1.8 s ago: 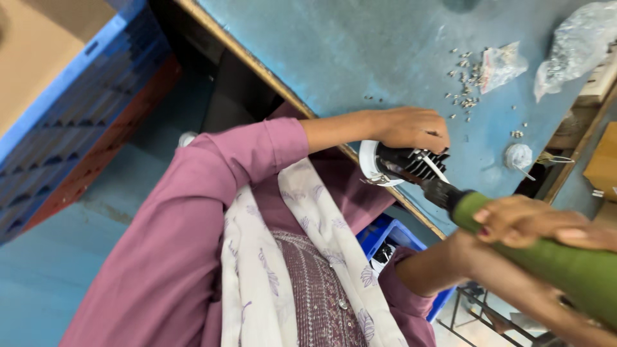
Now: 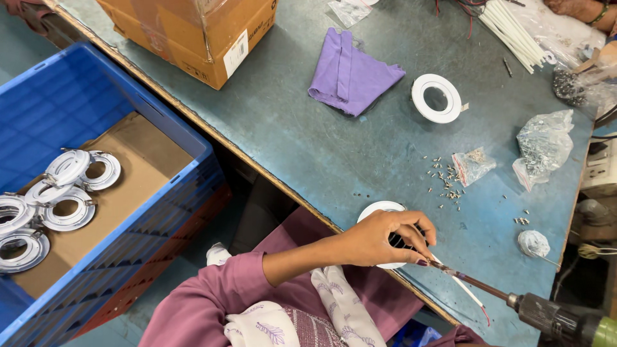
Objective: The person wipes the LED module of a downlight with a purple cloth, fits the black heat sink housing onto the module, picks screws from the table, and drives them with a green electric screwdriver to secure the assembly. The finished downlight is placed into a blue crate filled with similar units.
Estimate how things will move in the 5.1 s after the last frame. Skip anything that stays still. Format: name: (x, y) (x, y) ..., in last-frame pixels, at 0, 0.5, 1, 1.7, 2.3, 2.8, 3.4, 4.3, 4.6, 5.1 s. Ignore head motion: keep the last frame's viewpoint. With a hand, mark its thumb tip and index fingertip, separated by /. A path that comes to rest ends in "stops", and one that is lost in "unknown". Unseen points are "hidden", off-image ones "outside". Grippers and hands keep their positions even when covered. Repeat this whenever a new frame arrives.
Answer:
downlight with black heat sink and white rim: (388, 234) (388, 234) (388, 234) (396, 247) (399, 248) (400, 248) (398, 248) (392, 244) (421, 260) outside
left hand: (422, 265)/(427, 244) (415, 267)/(428, 247) (419, 281)/(443, 247) (421, 247)/(435, 233) (415, 239)/(427, 239) (412, 240)/(426, 239) (413, 239)/(427, 240) (390, 265)/(409, 217) (410, 283)/(447, 250) (423, 340)/(462, 321)

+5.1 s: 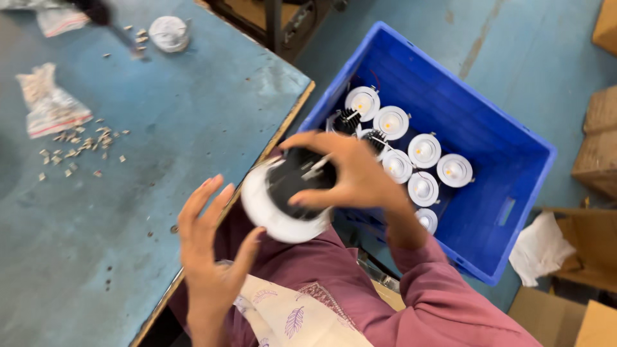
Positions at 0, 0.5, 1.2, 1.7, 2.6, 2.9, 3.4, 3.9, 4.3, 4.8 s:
downlight with black heat sink and white rim: (292, 191) (400, 103) (376, 95) (395, 116) (363, 96) (365, 93) (363, 98) (362, 98) stops
left hand: (258, 232)/(230, 196) (172, 241)/(173, 237) (156, 258)/(158, 257) (160, 250)/(167, 252) (162, 269)/(168, 268) (165, 274)/(172, 269) (169, 262)/(172, 261) (165, 277)/(172, 272) (182, 255)/(190, 248) (242, 270)/(249, 258)
right hand: (300, 202)/(290, 144) (397, 110)/(408, 82) (375, 102)/(374, 76) (396, 120)/(396, 97) (364, 103)/(359, 80) (363, 99)/(356, 77) (363, 109)/(354, 84) (363, 108)/(351, 82) (358, 121)/(359, 104) (265, 189)/(261, 184)

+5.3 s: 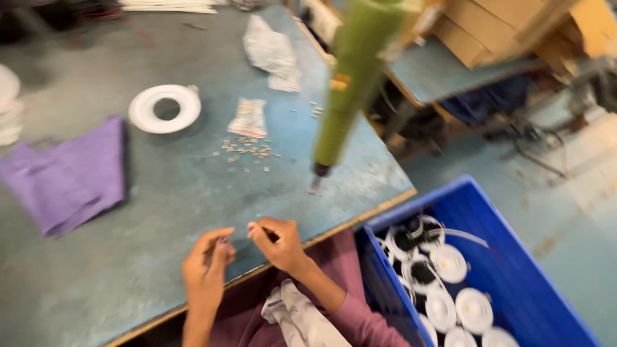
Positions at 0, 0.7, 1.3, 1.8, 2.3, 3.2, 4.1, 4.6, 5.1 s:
white trim ring with spring clips: (165, 109) (165, 109) (165, 109) (165, 109) (168, 104) (250, 228) (231, 247) stops
left hand: (224, 247)/(229, 238) (248, 232)/(248, 225) (247, 232)/(247, 229) (246, 228)/(248, 226) (196, 133)/(177, 108) (223, 222)/(242, 223) (166, 257)/(214, 230) (167, 279)/(217, 240) (172, 281)/(212, 256)
right hand: (253, 228)/(256, 236) (256, 216)/(261, 229) (257, 215)/(261, 227) (258, 213)/(261, 225) (257, 212)/(261, 226) (304, 188)/(295, 187) (266, 256)/(258, 241) (243, 310)/(222, 306) (246, 312)/(234, 312)

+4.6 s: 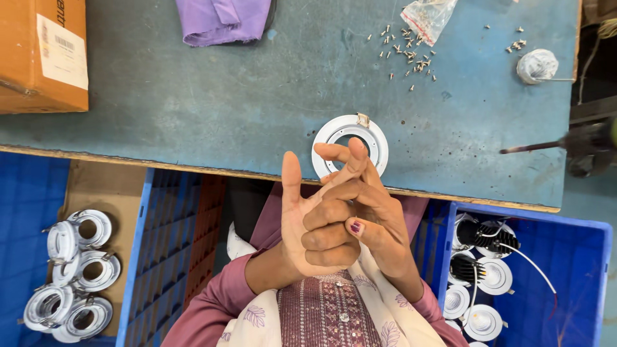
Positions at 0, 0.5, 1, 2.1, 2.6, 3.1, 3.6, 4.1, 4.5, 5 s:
left hand: (287, 148)/(361, 144) (292, 154)/(351, 159) (296, 156)/(366, 148) (332, 234)/(365, 243) (324, 268)/(352, 251) (314, 289)/(360, 265) (313, 293)/(359, 265) (324, 293)/(365, 263) (320, 289)/(350, 263) (323, 299)/(372, 286)
right hand: (353, 226)/(326, 204) (350, 226)/(333, 216) (354, 231)/(337, 217) (296, 274)/(299, 270) (294, 290)/(289, 265) (298, 296)/(289, 266) (309, 296)/(301, 281) (310, 296)/(304, 286) (298, 296)/(304, 281) (303, 289)/(292, 271)

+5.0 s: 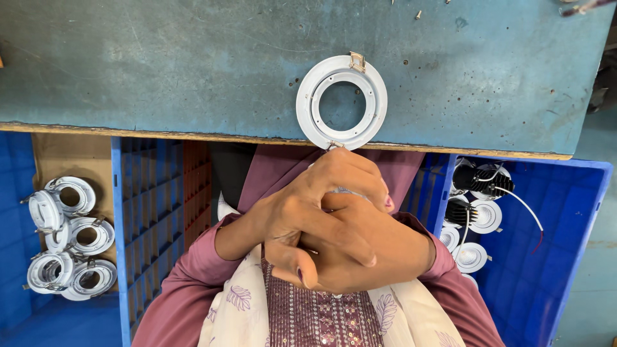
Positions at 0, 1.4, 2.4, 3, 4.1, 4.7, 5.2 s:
left hand: (308, 282)/(364, 259) (361, 174)/(369, 159) (366, 142)/(371, 148) (372, 152)/(378, 161) (359, 188)/(386, 84) (369, 216)/(399, 177) (364, 200)/(389, 172)
right hand: (292, 256)/(278, 239) (317, 215)/(345, 206) (331, 191)/(336, 204) (328, 189)/(330, 200) (362, 129)/(379, 83) (358, 159)/(353, 127) (343, 150)/(348, 133)

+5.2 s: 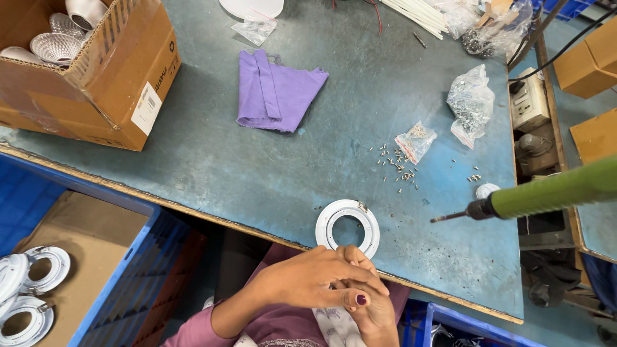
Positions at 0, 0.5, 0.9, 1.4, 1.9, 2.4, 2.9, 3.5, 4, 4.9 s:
left hand: (365, 309)/(383, 295) (366, 300)/(380, 293) (369, 299)/(379, 291) (372, 297)/(379, 292) (375, 292)/(380, 288) (375, 293)/(377, 287) (376, 292)/(374, 281) (375, 286)/(376, 278) (374, 291)/(376, 285) (376, 298)/(378, 282)
right hand: (345, 273)/(350, 262) (346, 269)/(354, 265) (348, 267)/(351, 261) (358, 265)/(352, 258) (365, 256)/(354, 256) (364, 257)/(358, 262) (361, 257)/(358, 261) (366, 257)/(361, 264) (355, 254)/(353, 265) (354, 260)/(351, 255)

